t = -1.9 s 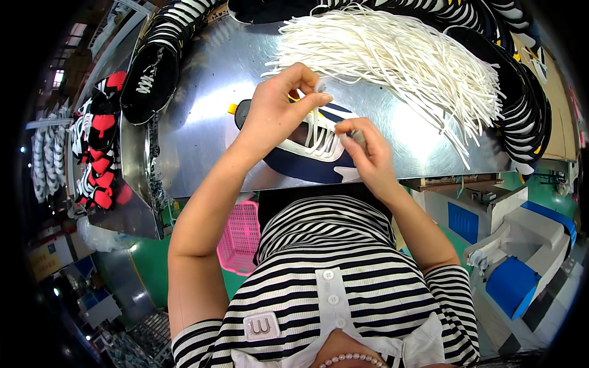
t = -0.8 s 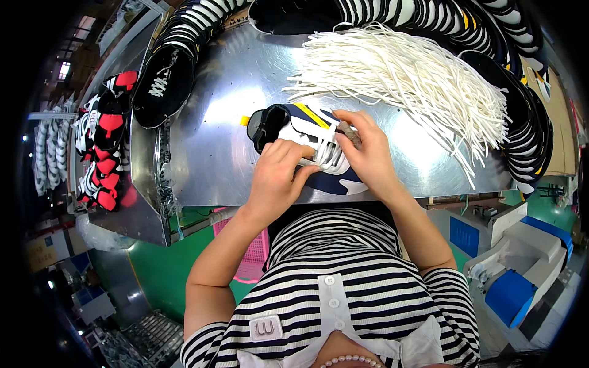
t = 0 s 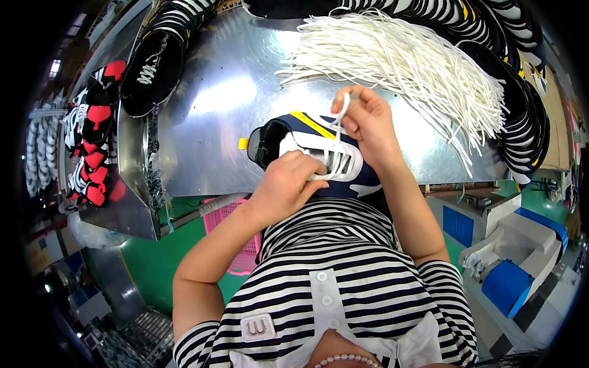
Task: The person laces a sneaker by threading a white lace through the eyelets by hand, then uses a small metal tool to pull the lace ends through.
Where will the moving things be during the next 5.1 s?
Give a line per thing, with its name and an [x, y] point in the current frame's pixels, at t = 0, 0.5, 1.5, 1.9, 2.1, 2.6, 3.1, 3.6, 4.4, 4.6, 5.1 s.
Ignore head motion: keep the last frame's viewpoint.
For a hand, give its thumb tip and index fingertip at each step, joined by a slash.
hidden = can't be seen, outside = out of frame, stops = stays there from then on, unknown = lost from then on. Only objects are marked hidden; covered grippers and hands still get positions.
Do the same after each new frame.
navy and white sneaker upper: [315, 155] [316, 155] [314, 159] [313, 158] [314, 158] [315, 158] [313, 156] [315, 157] [313, 142] stops
white shoelace: [339, 147] [334, 154] [331, 167] [336, 167] [338, 166] [329, 168] [327, 160] [317, 157] [324, 143] stops
small metal lacing tool: [356, 103] [359, 124] [348, 161] [352, 165] [354, 163] [356, 152] [357, 142] [356, 140] [355, 136] [334, 129] [341, 126]
left hand: [324, 186]/[318, 170] [309, 139]/[310, 125] [325, 159]/[315, 135] [325, 159]/[314, 135] [326, 159]/[315, 135] [313, 159]/[313, 137] [314, 162]/[305, 129] [312, 151]/[310, 131] [306, 127]/[305, 113] [307, 129]/[305, 115] [311, 131]/[309, 117]
right hand: [343, 99]/[341, 95] [350, 124]/[345, 123] [332, 163]/[341, 152] [346, 166]/[351, 163] [348, 164]/[351, 162] [339, 159]/[342, 142] [344, 142]/[347, 127] [327, 158]/[324, 150] [339, 137]/[340, 129] [324, 133]/[329, 124] [329, 128]/[332, 124]

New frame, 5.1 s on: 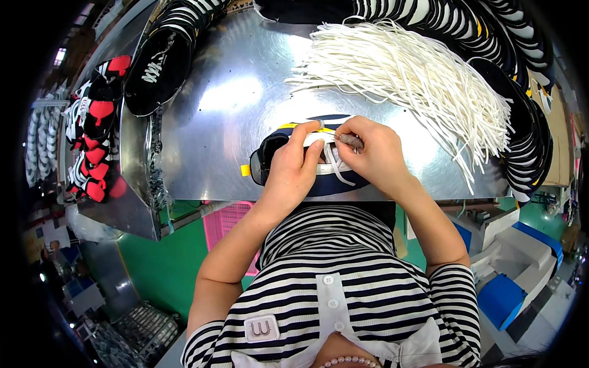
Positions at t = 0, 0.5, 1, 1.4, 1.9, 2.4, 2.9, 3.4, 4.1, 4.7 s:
navy and white sneaker upper: [320, 156] [319, 157] [317, 156] [316, 149] [322, 152] [326, 150] [331, 149] [324, 152] stops
white shoelace: [331, 158] [333, 161] [334, 160] [337, 180] [340, 163] [342, 157] [344, 149] [339, 150] stops
small metal lacing tool: [350, 141] [342, 138] [338, 132] [335, 129] [340, 125] [361, 177] [359, 170] [356, 163] [361, 168] [355, 185]
left hand: [320, 143]/[317, 129] [322, 152]/[316, 130] [322, 180]/[330, 168] [322, 180]/[323, 180] [325, 198]/[332, 187] [315, 170]/[307, 159] [329, 172]/[323, 163] [323, 171]/[321, 157] stops
right hand: [338, 142]/[341, 137] [329, 144]/[335, 141] [326, 140]/[334, 127] [325, 133]/[334, 121] [327, 129]/[333, 125] [352, 186]/[358, 180] [340, 173]/[345, 169] [333, 164]/[335, 162] [343, 171]/[348, 156] [345, 187]/[352, 181]

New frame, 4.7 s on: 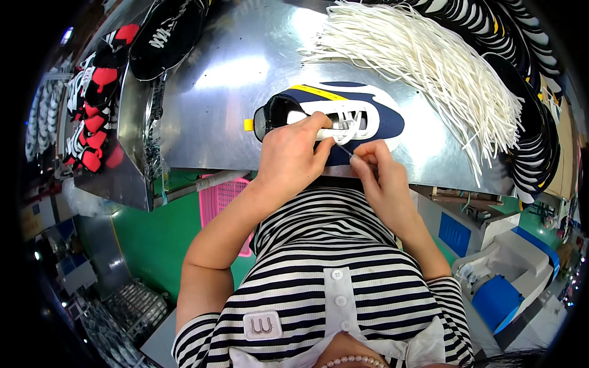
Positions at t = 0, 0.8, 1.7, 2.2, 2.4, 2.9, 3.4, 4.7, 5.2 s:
navy and white sneaker upper: [329, 122] [330, 134] [345, 162] [339, 187] [338, 209] [326, 203] [357, 144] [321, 150] [297, 173]
white shoelace: [348, 127] [355, 147] [346, 152] [338, 155] [334, 155] [349, 146] [349, 146] [349, 146] [352, 162]
small metal lacing tool: [363, 161] [392, 142] [367, 126] [356, 132] [352, 131] [380, 134] [367, 127] [377, 162] [400, 119]
left hand: [332, 141]/[326, 129] [336, 166]/[337, 151] [297, 165]/[308, 161] [298, 162]/[302, 158] [316, 151]/[317, 136] [317, 132]/[319, 108] [326, 129]/[326, 109] [338, 126]/[340, 103] [341, 132]/[357, 116]
right hand: [353, 162]/[360, 156] [377, 147]/[381, 132] [354, 127]/[354, 121] [343, 141]/[349, 130] [344, 138]/[348, 129] [363, 137]/[367, 135] [354, 129]/[356, 122] [373, 169]/[371, 154] [380, 125]/[389, 119]

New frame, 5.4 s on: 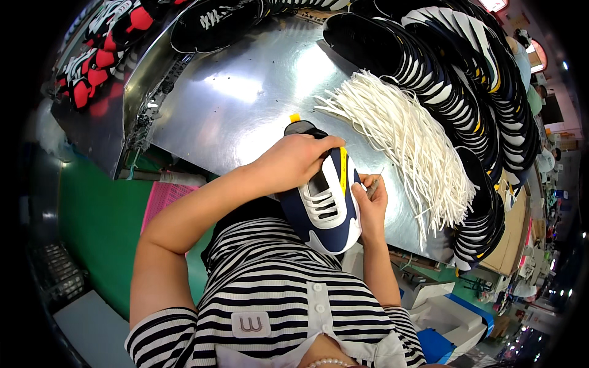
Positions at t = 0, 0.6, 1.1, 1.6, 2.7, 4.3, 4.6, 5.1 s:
navy and white sneaker upper: [320, 191] [318, 193] [262, 144] [216, 21] [219, 31] stops
white shoelace: [321, 204] [325, 196] [280, 175] hidden [211, 32] stops
small metal lacing tool: [372, 189] [371, 193] [333, 171] hidden [475, 284] [381, 89] [400, 89] hidden
stack of navy sneaker uppers: [482, 208] [482, 208] [482, 208] [482, 208] [502, 236] [333, 29] [340, 32] [340, 32]
navy and white sneaker upper: hidden hidden hidden hidden hidden [283, 62] [270, 74] [292, 160]
white shoelace: hidden hidden hidden hidden hidden [373, 83] [389, 83] [517, 252]
left hand: [321, 162]/[343, 138] [306, 145]/[308, 109] [253, 149]/[259, 117] [233, 34]/[242, 22] [499, 215]/[499, 214] [328, 27]/[329, 37] [300, 41]/[315, 49] [245, 121]/[260, 123]
right hand: [352, 185]/[364, 186] [358, 186]/[359, 190] [322, 165]/[322, 170] [361, 176]/[357, 181] [481, 269]/[480, 283] [374, 88]/[381, 89] [387, 83]/[389, 85] unknown

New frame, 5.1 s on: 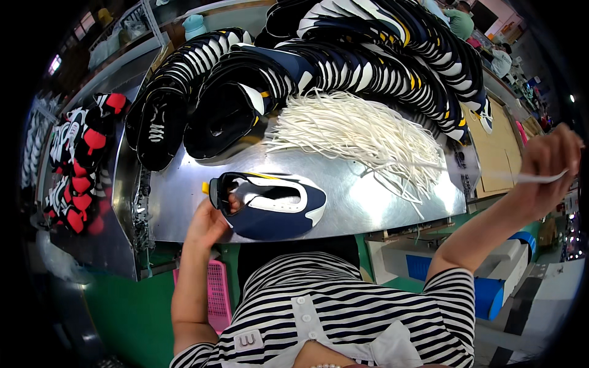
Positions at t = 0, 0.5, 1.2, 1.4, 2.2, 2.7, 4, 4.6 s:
small metal lacing tool: hidden hidden [308, 186] [322, 190] [309, 202] hidden [349, 260] [313, 190]
navy and white sneaker upper: [269, 204] [276, 196] [268, 190] [270, 189] [266, 202] [263, 216] [248, 147] [273, 202]
white shoelace: [492, 175] [391, 197] [295, 213] [301, 211] [291, 215] [291, 226] [295, 186] [307, 207]
left hand: [216, 192]/[230, 187] [260, 197]/[259, 186] [273, 175]/[284, 187] [279, 184]/[289, 188] [283, 199]/[286, 194] [287, 212]/[286, 198] [248, 179]/[243, 165] [287, 214]/[285, 204]
right hand: [576, 156]/[572, 152] [556, 243]/[564, 232] [294, 183]/[298, 173] [299, 191]/[308, 178] [302, 204]/[303, 198] [292, 202]/[292, 186] [343, 264]/[346, 260] [295, 193]/[295, 187]

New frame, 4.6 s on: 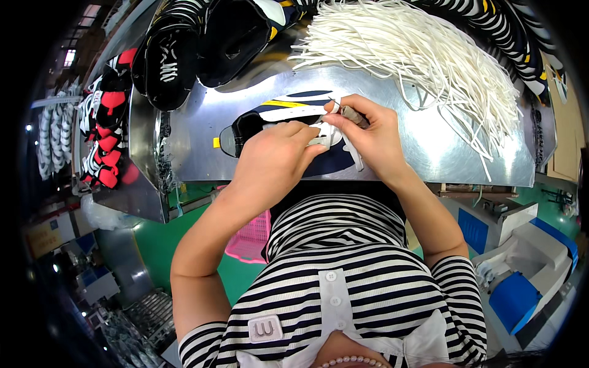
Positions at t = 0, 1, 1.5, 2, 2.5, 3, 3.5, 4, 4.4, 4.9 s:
small metal lacing tool: [355, 117] [415, 112] [445, 112] [370, 108] [369, 112] [377, 118] [400, 115] [378, 133] [365, 119] [353, 125]
navy and white sneaker upper: [299, 132] [309, 130] [278, 130] [283, 129] [289, 139] [296, 136] [322, 128] [317, 118] [316, 134] [322, 129]
white shoelace: [346, 140] [345, 113] [338, 157] [325, 169] [326, 167] [327, 167] [226, 120] [353, 144] [347, 147] [344, 151]
left hand: [318, 148]/[316, 134] [326, 148]/[332, 134] [302, 156]/[307, 145] [311, 137]/[312, 141] [321, 150]/[322, 156] [295, 131]/[293, 129] [163, 127]/[163, 122] [340, 122]/[341, 113] [307, 118]/[315, 129] [334, 123]/[331, 115]
right hand: [329, 119]/[330, 111] [343, 152]/[348, 143] [410, 118]/[417, 108] [336, 123]/[360, 92] [336, 125]/[358, 102] [342, 125]/[361, 110] [372, 122]/[386, 106] [360, 131]/[362, 122] [343, 123]/[350, 106] [338, 129]/[350, 105]

